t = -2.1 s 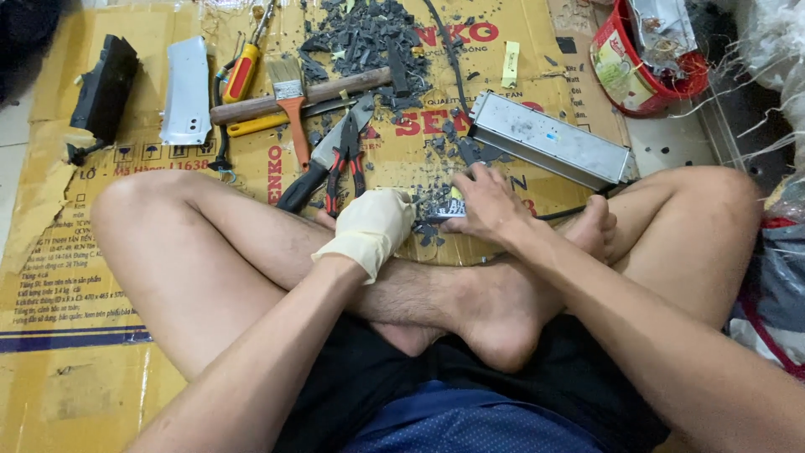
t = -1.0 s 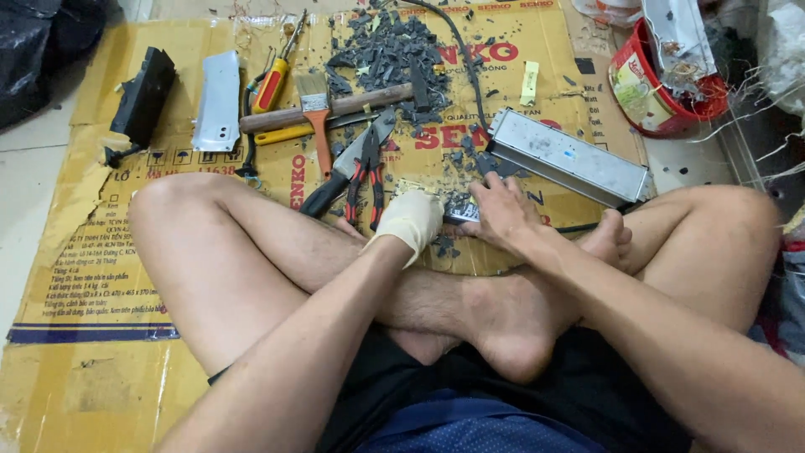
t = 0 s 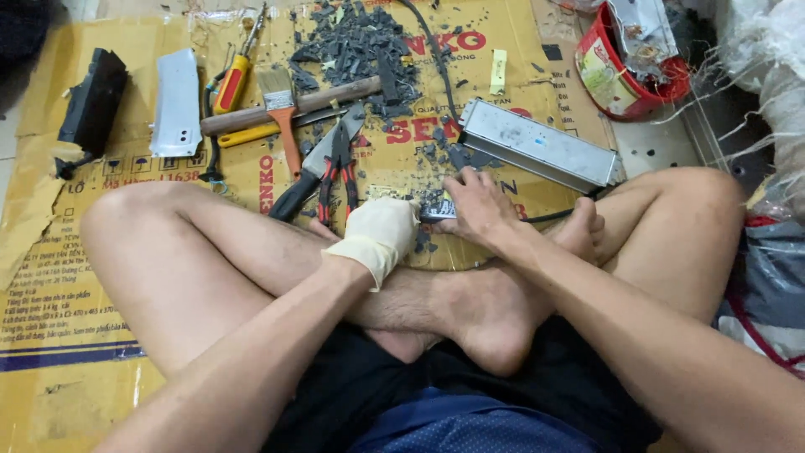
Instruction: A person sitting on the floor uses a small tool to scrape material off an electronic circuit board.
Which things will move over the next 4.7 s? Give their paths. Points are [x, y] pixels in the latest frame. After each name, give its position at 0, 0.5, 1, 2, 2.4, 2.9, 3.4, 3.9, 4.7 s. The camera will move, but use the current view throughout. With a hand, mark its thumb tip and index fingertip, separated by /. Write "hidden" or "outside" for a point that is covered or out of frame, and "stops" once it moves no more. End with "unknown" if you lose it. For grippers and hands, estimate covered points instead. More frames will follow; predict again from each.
small metal scraping tool: [416, 214] [421, 216] [420, 217] [398, 214] [400, 216] [393, 211] [393, 206] [397, 209] [405, 215]
left hand: [412, 213]/[410, 221] [417, 211]/[416, 217] [410, 214]/[406, 226] [380, 210]/[381, 221] [391, 210]/[386, 218] [380, 211]/[384, 217] [374, 207]/[374, 209] [413, 204]/[409, 215] [389, 213]/[395, 219]

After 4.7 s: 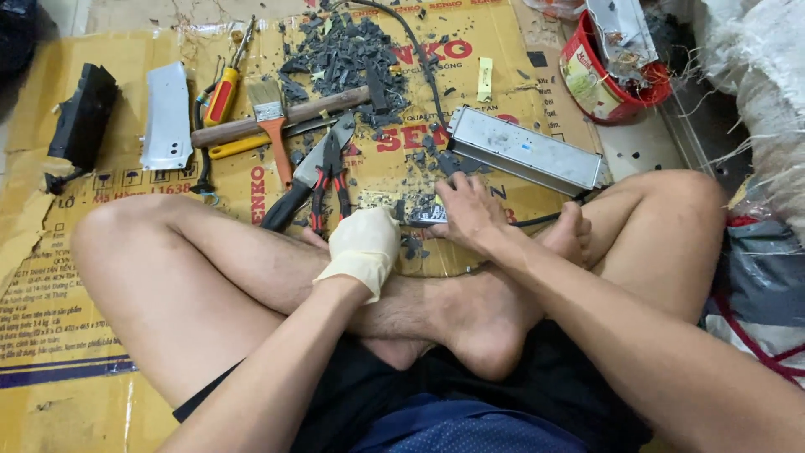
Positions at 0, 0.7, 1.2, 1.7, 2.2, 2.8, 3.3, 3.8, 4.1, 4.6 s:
small metal scraping tool: [402, 223] [399, 223] [402, 223] [394, 234] [390, 219] [399, 216] [397, 212] [400, 210] [389, 208] [390, 207]
left hand: [387, 221]/[393, 227] [384, 217]/[388, 225] [386, 220]/[386, 230] [380, 230]/[380, 238] [376, 220]/[383, 223] [392, 221]/[393, 232] [388, 223]/[390, 227] [392, 215]/[400, 219] [385, 212]/[393, 212] [390, 212]/[396, 212]
right hand: [432, 229]/[441, 196] [431, 231]/[443, 199] [433, 229]/[443, 198] [437, 223]/[448, 191] [435, 220]/[456, 193] [434, 222]/[455, 192] [434, 221]/[455, 190] [434, 220]/[453, 189] [429, 221]/[448, 190] [405, 206]/[409, 195]

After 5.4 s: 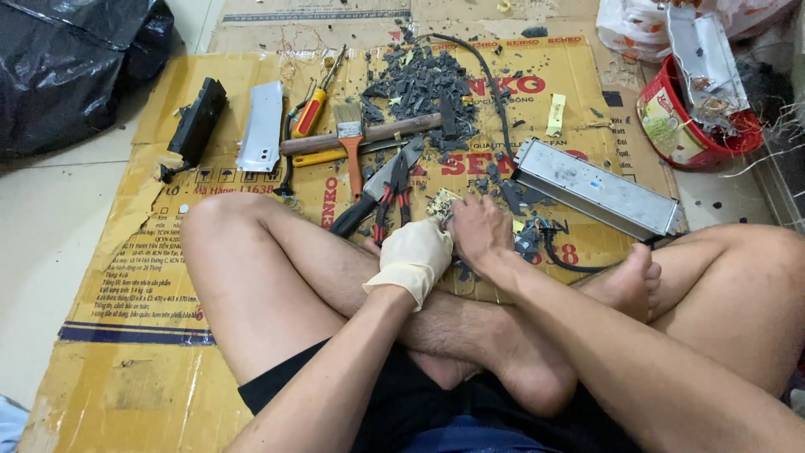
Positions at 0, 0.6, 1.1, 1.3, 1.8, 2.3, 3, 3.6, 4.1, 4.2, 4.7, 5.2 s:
circuit board with grey rubber coating: [475, 224] [473, 219] [481, 217] [481, 217] [479, 222] [486, 219] [486, 222] [497, 227] [491, 226] [491, 223] [489, 225] [484, 229]
small metal scraping tool: [447, 221] [443, 223] [440, 226] [445, 226] [453, 233] [457, 232] [457, 235] [456, 238] [457, 237] [456, 228] [443, 220] [435, 218]
left hand: [448, 225]/[444, 235] [436, 230]/[440, 235] [443, 235]/[436, 239] [445, 234]/[442, 235] [447, 231]/[448, 239] [449, 240]/[454, 244] [459, 237]/[461, 249] [458, 244]/[454, 246] [452, 243]/[452, 248] [449, 237]/[451, 242] [447, 231]/[449, 228] [428, 219]/[431, 223]
right hand: [456, 218]/[460, 219] [458, 218]/[473, 194] [463, 239]/[481, 212] [464, 241]/[483, 215] [463, 245]/[483, 216] [462, 244]/[485, 212] [475, 246]/[491, 219] [468, 251]/[493, 223] [472, 250]/[491, 225] [470, 245]/[490, 222] [467, 239]/[485, 210] [467, 250]/[478, 212]

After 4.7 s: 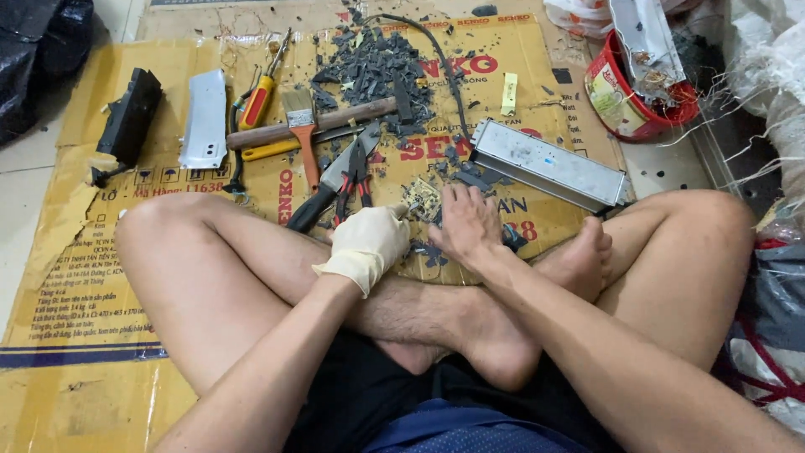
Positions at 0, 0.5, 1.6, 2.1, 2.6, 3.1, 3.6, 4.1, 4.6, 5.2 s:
circuit board with grey rubber coating: [450, 213] [446, 217] [452, 202] [454, 204] [453, 204] [459, 215] [462, 221] stops
left hand: [407, 221]/[410, 218] [388, 210]/[392, 214] [401, 221]/[403, 227] [400, 233]/[400, 231] [401, 208]/[409, 215] [410, 211]/[415, 207] [407, 217]/[409, 209] [398, 220]/[400, 228] [411, 226]/[411, 232] [411, 219]/[412, 225]
right hand: [430, 228]/[446, 198] [431, 239]/[439, 200] [437, 220]/[439, 190] [437, 220]/[440, 189] [440, 218]/[444, 187] [451, 229]/[456, 206] [422, 211]/[428, 198] [418, 218]/[430, 200] [430, 225]/[432, 203] [432, 225]/[433, 198]

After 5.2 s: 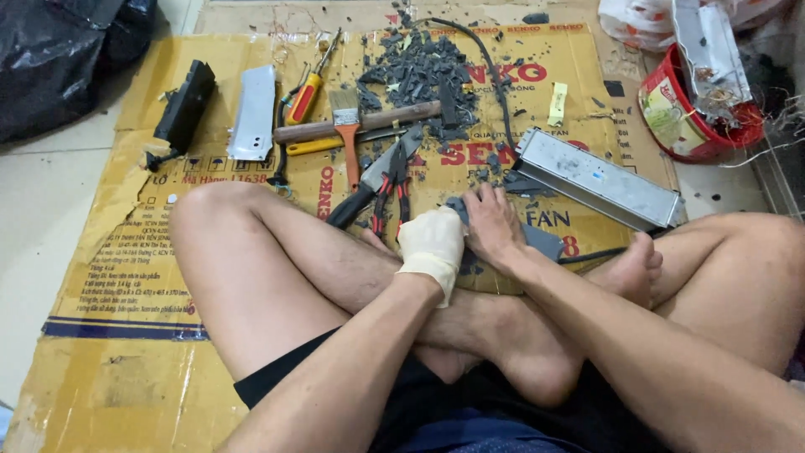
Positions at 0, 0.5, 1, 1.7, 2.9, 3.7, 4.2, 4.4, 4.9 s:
left hand: [449, 223]/[448, 228] [448, 222]/[446, 226] [449, 220]/[451, 228] [470, 223]/[465, 227] [463, 227]/[459, 235] [445, 224]/[449, 227] [451, 224]/[452, 229] [451, 220]/[454, 220] [454, 218]/[446, 221]

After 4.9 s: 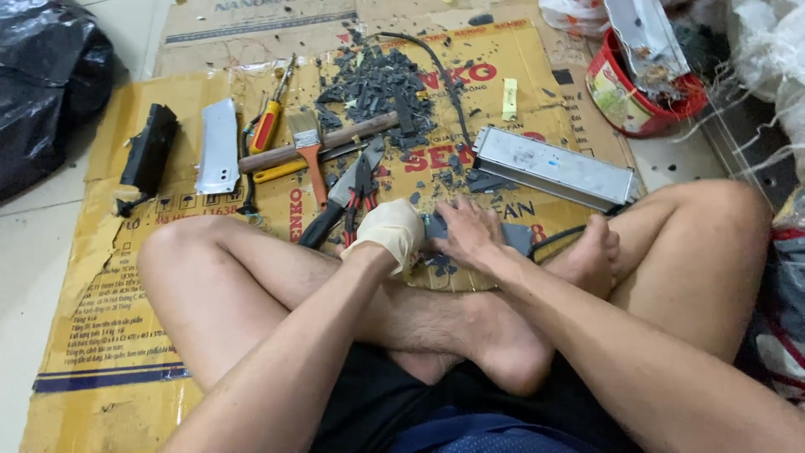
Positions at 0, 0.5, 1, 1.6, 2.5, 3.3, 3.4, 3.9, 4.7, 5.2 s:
dark grey rubber scrap: [485, 184] [485, 184] [485, 184] [485, 184] [485, 184] [485, 184] [485, 184] [485, 184] [471, 173] [462, 166]
left hand: [412, 227]/[408, 231] [405, 222]/[412, 230] [414, 226]/[417, 227] [410, 224]/[417, 224] [415, 226]/[419, 226] [417, 227]/[425, 228] [414, 227]/[423, 228] [415, 226]/[422, 225] [430, 220]/[426, 215] [433, 219]/[432, 216]
right hand: [430, 241]/[441, 218] [430, 240]/[436, 215] [430, 236]/[435, 210] [428, 235]/[434, 210] [426, 240]/[435, 215] [435, 236]/[439, 215] [433, 238]/[439, 214] [431, 235]/[437, 212] [479, 172]/[497, 128] [454, 160]/[454, 167]

